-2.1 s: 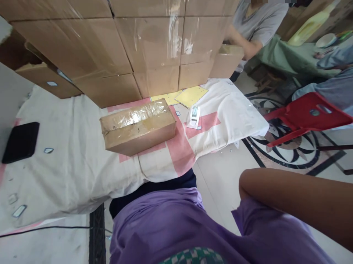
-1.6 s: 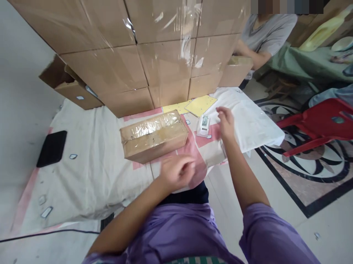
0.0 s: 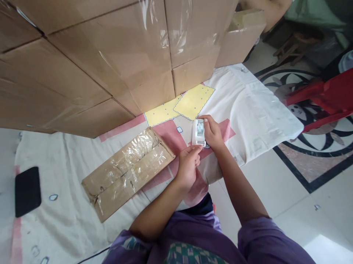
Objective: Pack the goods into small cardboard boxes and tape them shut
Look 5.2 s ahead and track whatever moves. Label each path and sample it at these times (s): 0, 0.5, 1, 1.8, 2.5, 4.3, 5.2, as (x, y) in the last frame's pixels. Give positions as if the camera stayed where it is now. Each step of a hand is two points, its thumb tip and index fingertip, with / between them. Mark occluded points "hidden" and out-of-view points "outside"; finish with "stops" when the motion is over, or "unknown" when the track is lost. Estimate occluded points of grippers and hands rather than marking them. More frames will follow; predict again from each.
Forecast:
small white tape dispenser: (199, 132) (199, 132) (199, 132) (199, 133) (199, 133) (200, 135) (198, 141)
right hand: (205, 118)/(197, 119) (205, 118)/(197, 119) (205, 118)/(197, 120) (206, 119)/(198, 119) (206, 119)/(197, 120) (206, 120)/(199, 121) (190, 215)/(183, 221)

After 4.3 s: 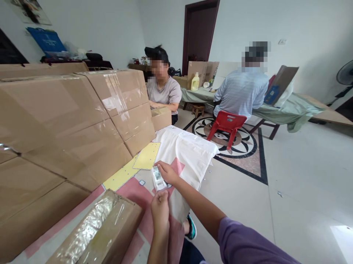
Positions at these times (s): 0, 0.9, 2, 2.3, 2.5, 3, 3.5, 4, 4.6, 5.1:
small cardboard box with glossy tape: (99, 233) (99, 233) (86, 251) (86, 250) (86, 248) (86, 248) (87, 245) (90, 242) (89, 245) (91, 241)
right hand: (158, 164)/(154, 167) (156, 244)/(150, 255) (84, 233)/(76, 238) (87, 236)/(65, 246) (91, 230)/(68, 244) (88, 238)/(64, 252) (93, 230)/(66, 249) (92, 228)/(77, 240) (91, 225)/(83, 232) (88, 223)/(83, 228)

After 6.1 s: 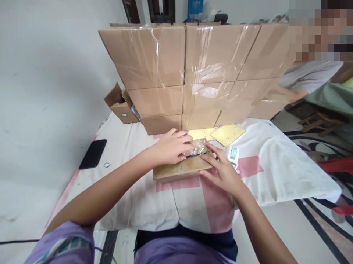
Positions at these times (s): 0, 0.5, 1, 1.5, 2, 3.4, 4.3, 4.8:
small cardboard box with glossy tape: (183, 161) (181, 160) (181, 158) (179, 160) (177, 159) (304, 155) (264, 128) (264, 128)
left hand: (186, 156)/(191, 151) (195, 150)/(191, 152) (192, 153)/(189, 156) (190, 154)/(191, 158) (195, 169)/(195, 158) (205, 211)/(210, 212) (112, 105)/(115, 107) (117, 106)/(121, 109)
right hand: (201, 170)/(199, 156) (200, 168)/(200, 154) (203, 159)/(201, 155) (203, 154)/(203, 157) (204, 155)/(202, 156) (346, 179)/outside (131, 140)/(130, 123) (130, 115)/(138, 108)

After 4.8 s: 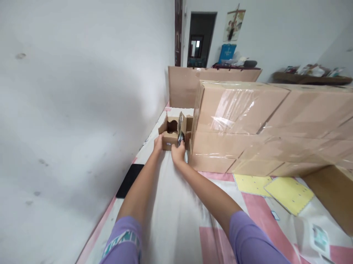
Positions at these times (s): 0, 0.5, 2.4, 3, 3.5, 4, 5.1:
small cardboard box with worn flaps: (171, 134) (150, 156) hidden outside outside outside outside
white snack pouch with brown squares: (181, 138) (165, 177) outside (341, 245) (290, 261) (278, 251) outside
left hand: (162, 134)/(163, 137) (128, 162)/(136, 159) unknown
right hand: (173, 146)/(180, 139) (143, 192)/(148, 176) outside outside/(320, 226) outside outside outside

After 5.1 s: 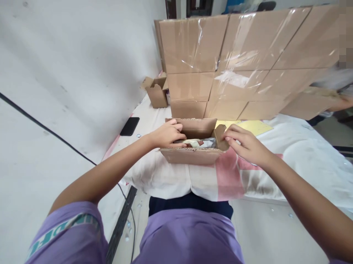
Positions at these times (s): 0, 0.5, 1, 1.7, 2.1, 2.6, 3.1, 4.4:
small cardboard box with worn flaps: (191, 144) (190, 141) (191, 142) (192, 130) (188, 132) stops
white snack pouch with brown squares: (196, 143) (190, 138) hidden hidden hidden hidden hidden hidden
left hand: (186, 146)/(184, 143) (156, 144)/(174, 134) (169, 142)/(176, 134) (193, 142)/(193, 135) (246, 150)/(241, 156) (250, 161)/(253, 136) (250, 161)/(252, 137) (247, 164)/(255, 138)
right hand: (227, 139)/(224, 145) (220, 140)/(205, 140) (211, 141)/(207, 135) (264, 151)/(257, 153) (253, 150)/(253, 155) (250, 151)/(252, 155) (254, 148)/(258, 153) (253, 149)/(256, 158)

